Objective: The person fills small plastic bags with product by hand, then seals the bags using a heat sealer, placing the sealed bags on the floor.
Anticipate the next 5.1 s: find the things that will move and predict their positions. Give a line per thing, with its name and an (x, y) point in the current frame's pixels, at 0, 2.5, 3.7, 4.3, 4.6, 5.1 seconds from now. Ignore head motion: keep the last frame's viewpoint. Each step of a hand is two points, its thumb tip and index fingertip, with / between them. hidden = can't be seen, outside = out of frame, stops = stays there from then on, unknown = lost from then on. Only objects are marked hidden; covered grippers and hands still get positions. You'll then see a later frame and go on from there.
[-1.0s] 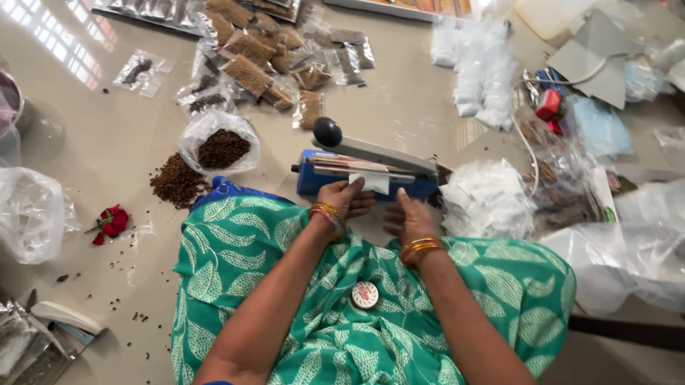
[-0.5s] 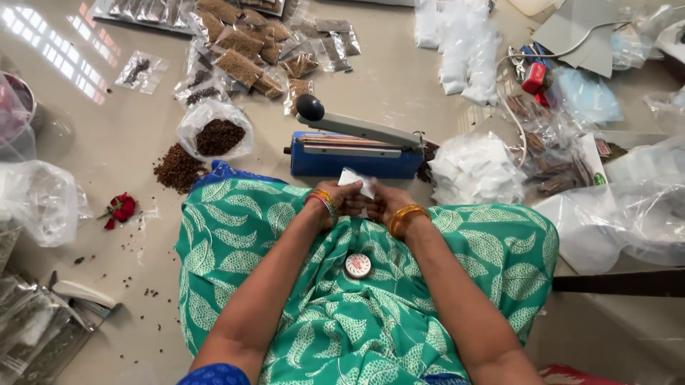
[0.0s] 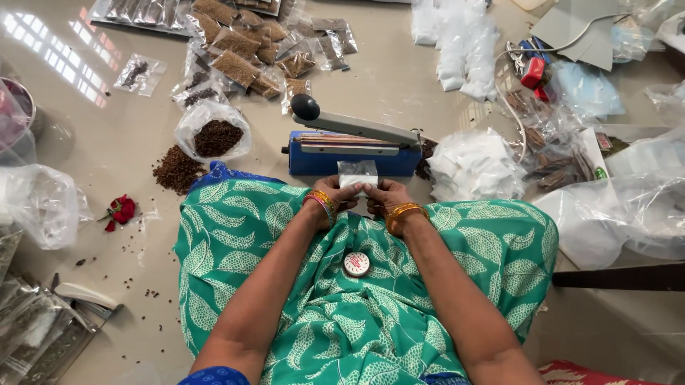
small white powder packet: hidden (419, 100) (393, 167) (332, 171) stops
small white powder packet: hidden hidden (395, 183) (334, 181) stops
left hand: (360, 186)/(357, 185) (371, 253)/(362, 258) (367, 250)/(365, 250) (370, 250)/(367, 249) (368, 244)/(364, 243) (366, 245)/(360, 246)
right hand: (365, 185)/(369, 189) (423, 116)/(421, 85) (411, 161)/(414, 153) (348, 165)/(351, 153) (424, 86)/(430, 88) (433, 94)/(435, 81)

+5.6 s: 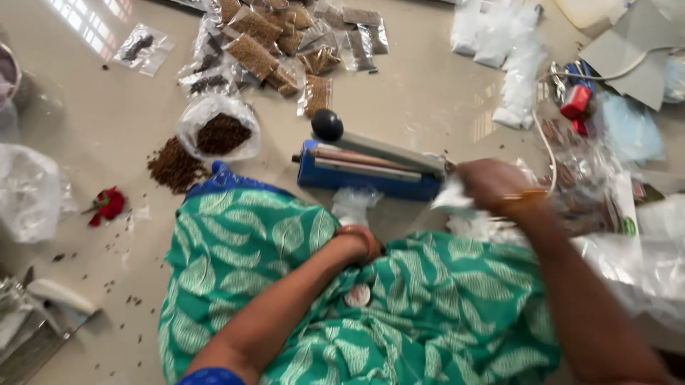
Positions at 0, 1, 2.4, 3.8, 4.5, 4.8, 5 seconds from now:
small white powder packet: (355, 203) (355, 203) (366, 212) (366, 229) (375, 230) (364, 226) (348, 227)
small white powder packet: (452, 196) (377, 224) (387, 227) stops
long clear plastic bag: (674, 233) (674, 233) (674, 233) (674, 233) outside outside outside
large translucent white plastic bag: (632, 267) (632, 267) (632, 267) (632, 267) (632, 267) (596, 284) (577, 279)
left hand: (372, 278)/(366, 273) (342, 217)/(333, 210) (351, 196)/(356, 194) (343, 210)/(346, 213) (343, 219)/(338, 217) (335, 216)/(331, 212) (326, 216)/(322, 212)
right hand: (464, 180)/(469, 186) (374, 231)/(383, 221) (382, 203)/(383, 203) (592, 219)/(592, 216) (680, 254)/outside (638, 266)/(652, 273) (618, 271)/(631, 274)

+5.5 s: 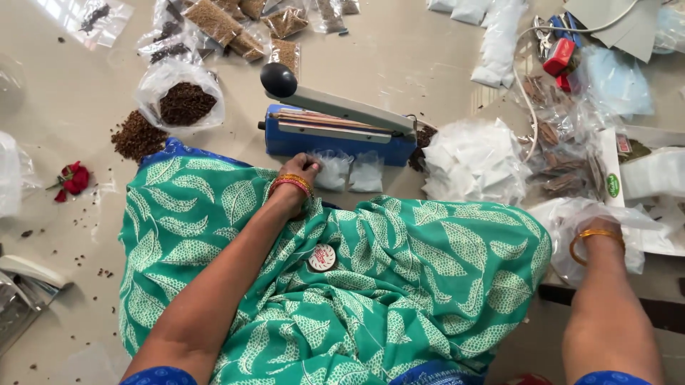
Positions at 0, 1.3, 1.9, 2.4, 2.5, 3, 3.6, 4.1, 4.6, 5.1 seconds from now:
small clear plastic pouch: hidden (370, 203) (356, 205) (332, 190) (342, 210) (348, 211) (355, 206) (348, 215) (336, 223) (340, 231)
spare clear plastic pouches: hidden (375, 210) (361, 214) (360, 252) stops
left hand: (318, 163)/(316, 165) (337, 171)/(366, 186) (334, 181)/(336, 190) (315, 178)/(324, 187) (332, 189)/(336, 194) (342, 199)/(328, 174) (349, 218)/(355, 203) (339, 214)/(339, 213) (336, 218)/(326, 215) (338, 233)/(334, 220)
right hand: (586, 216)/(594, 219) (410, 197)/(412, 174) (387, 213)/(385, 194) (383, 210)/(385, 199) (362, 208)/(356, 206) (363, 206)/(379, 210) (354, 217)/(366, 214) (350, 226)/(359, 224) (342, 241)/(341, 228) (337, 256)/(345, 250)

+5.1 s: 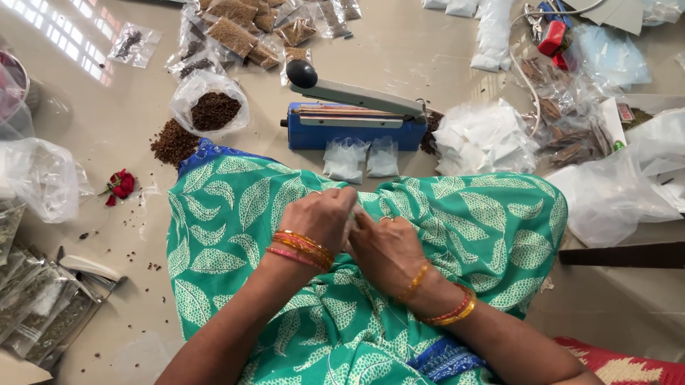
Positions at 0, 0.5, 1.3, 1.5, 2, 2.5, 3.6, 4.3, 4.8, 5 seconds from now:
small white powder packet: (345, 156) (345, 156) (345, 156) (345, 156) (345, 156) hidden (363, 163) (374, 148) (363, 140) (349, 143)
small clear plastic pouch: (352, 217) (339, 171) (310, 150) (310, 152) (312, 154) (309, 162) (330, 162) stops
left hand: (350, 217)/(346, 206) (331, 136)/(336, 144) (280, 118)/(301, 135) (284, 122)/(304, 138) (283, 130)/(306, 141) (283, 131)/(311, 144) (304, 138)/(324, 147) (298, 133)/(326, 143) stops
right hand: (352, 242)/(359, 235) (330, 188)/(337, 163) (364, 177)/(368, 177) (368, 174)/(373, 173) (356, 155)/(357, 153) (313, 172)/(314, 159) (379, 168)/(386, 160) (386, 142)/(388, 143) (377, 122)/(379, 120) (360, 124)/(361, 119)

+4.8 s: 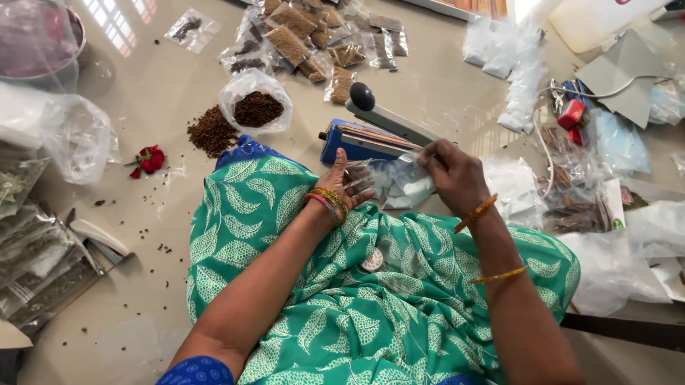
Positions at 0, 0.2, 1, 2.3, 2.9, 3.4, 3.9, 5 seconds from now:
small white powder packet: (407, 171) (395, 172) (386, 170) (392, 177) (393, 181) (395, 179) (401, 179) (441, 167)
right hand: (423, 158)/(425, 156) (409, 156)/(411, 152) (402, 153)/(398, 153) (409, 169)/(403, 163) (412, 172)/(405, 166) (415, 170)/(406, 166) (424, 174)/(412, 170) (463, 175)/(461, 163)

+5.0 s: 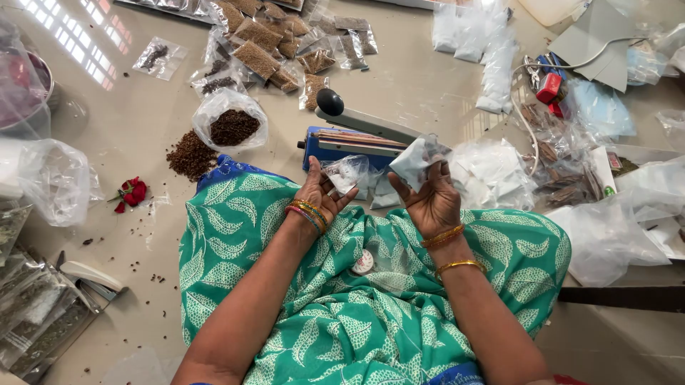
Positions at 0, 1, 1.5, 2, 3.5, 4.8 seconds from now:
small white powder packet: (415, 160) (390, 169) (394, 163) (401, 160) hidden hidden
small clear plastic pouch: (346, 173) (355, 175) (339, 170) (374, 165) (376, 163) (364, 170)
left hand: (310, 156)/(336, 166) (348, 172)/(349, 164) (328, 160)/(328, 152) (364, 144)/(364, 138) (349, 149)/(355, 154) (352, 155)/(355, 167)
right hand: (437, 165)/(434, 153) (381, 180)/(384, 174) (387, 170)/(392, 165) (400, 160)/(402, 155) (396, 149)/(394, 153) (379, 157)/(379, 164)

